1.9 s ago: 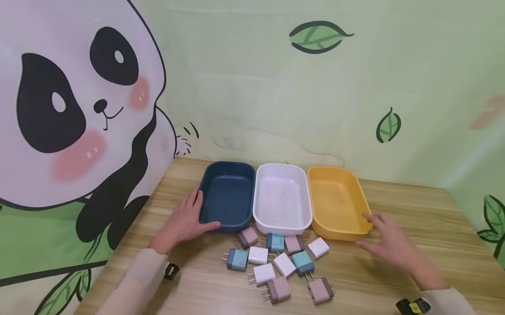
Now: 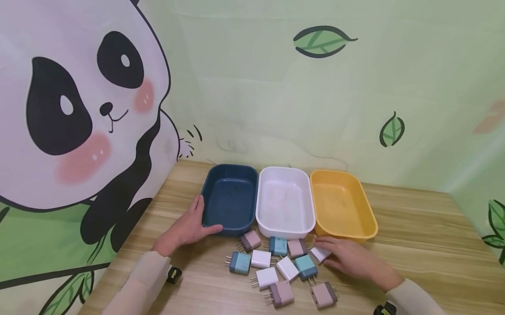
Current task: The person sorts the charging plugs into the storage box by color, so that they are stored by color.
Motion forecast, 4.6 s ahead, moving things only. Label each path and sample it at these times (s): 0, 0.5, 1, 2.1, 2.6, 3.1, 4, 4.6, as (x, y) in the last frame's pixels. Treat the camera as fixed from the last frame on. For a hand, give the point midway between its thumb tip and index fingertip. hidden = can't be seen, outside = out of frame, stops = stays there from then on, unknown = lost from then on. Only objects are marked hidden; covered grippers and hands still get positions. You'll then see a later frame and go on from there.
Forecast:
white charging plug: (320, 254) (320, 255) (323, 253) (298, 229) (283, 218) (267, 213) (245, 214) (239, 213)
right hand: (310, 245) (309, 245) (313, 244) (289, 224) (276, 215) (261, 211) (242, 212) (236, 210)

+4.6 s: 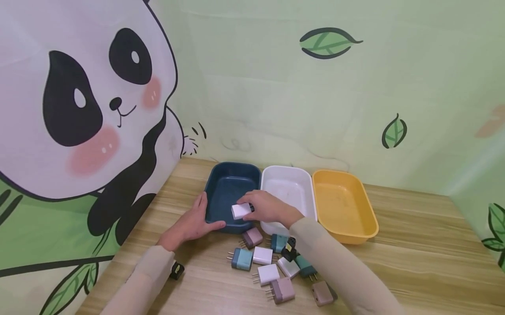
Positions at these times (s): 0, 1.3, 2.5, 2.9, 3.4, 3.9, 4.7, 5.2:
right hand: (238, 208) (271, 209) (299, 251) (300, 254) (300, 258) (300, 258) (301, 258) (291, 258)

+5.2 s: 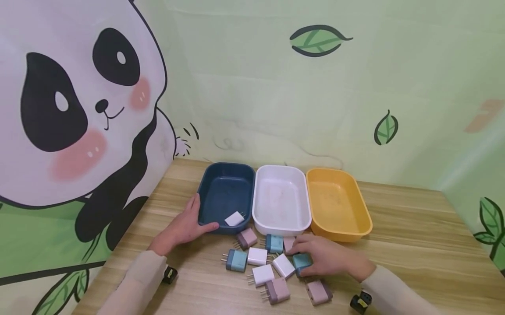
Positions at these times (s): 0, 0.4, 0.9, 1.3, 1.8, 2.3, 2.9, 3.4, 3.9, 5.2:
white charging plug: (284, 266) (283, 266) (285, 267) (286, 264) (280, 254) (265, 229) (250, 207) (243, 198) (243, 197) (244, 202)
right hand: (286, 256) (277, 258) (279, 259) (280, 257) (275, 247) (262, 226) (246, 204) (241, 196) (240, 193) (265, 248)

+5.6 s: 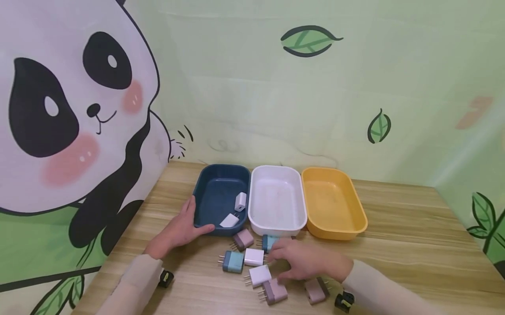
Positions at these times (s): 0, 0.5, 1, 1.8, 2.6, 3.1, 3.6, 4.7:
white charging plug: (260, 275) (260, 275) (260, 275) (256, 276) (256, 276) (256, 267) (258, 241) (243, 207)
right hand: (267, 263) (269, 271) (259, 267) (248, 270) (247, 270) (248, 261) (247, 235) (235, 204)

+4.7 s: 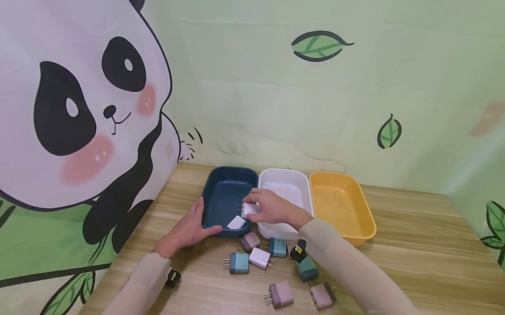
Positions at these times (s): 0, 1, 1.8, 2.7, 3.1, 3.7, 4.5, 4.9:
white charging plug: (250, 209) (242, 199) (229, 206) stops
right hand: (242, 206) (236, 193) (255, 207) (274, 236) (273, 243) (266, 247) (255, 251) (254, 252)

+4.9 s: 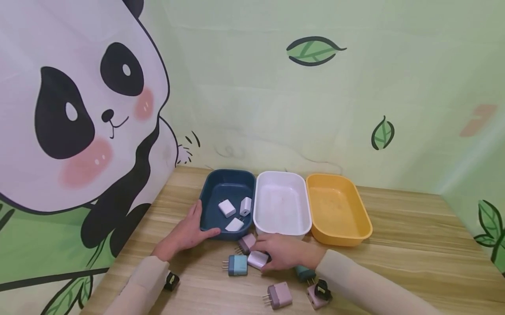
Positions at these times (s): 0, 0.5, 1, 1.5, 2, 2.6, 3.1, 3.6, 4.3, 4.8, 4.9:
white charging plug: (258, 260) (257, 261) (258, 260) (267, 249) (275, 231) (271, 223) (256, 217) (242, 216) (229, 216) (225, 217) (224, 217)
right hand: (252, 254) (250, 256) (251, 253) (260, 244) (268, 228) (264, 220) (250, 214) (239, 212) (227, 212) (222, 213) (221, 212)

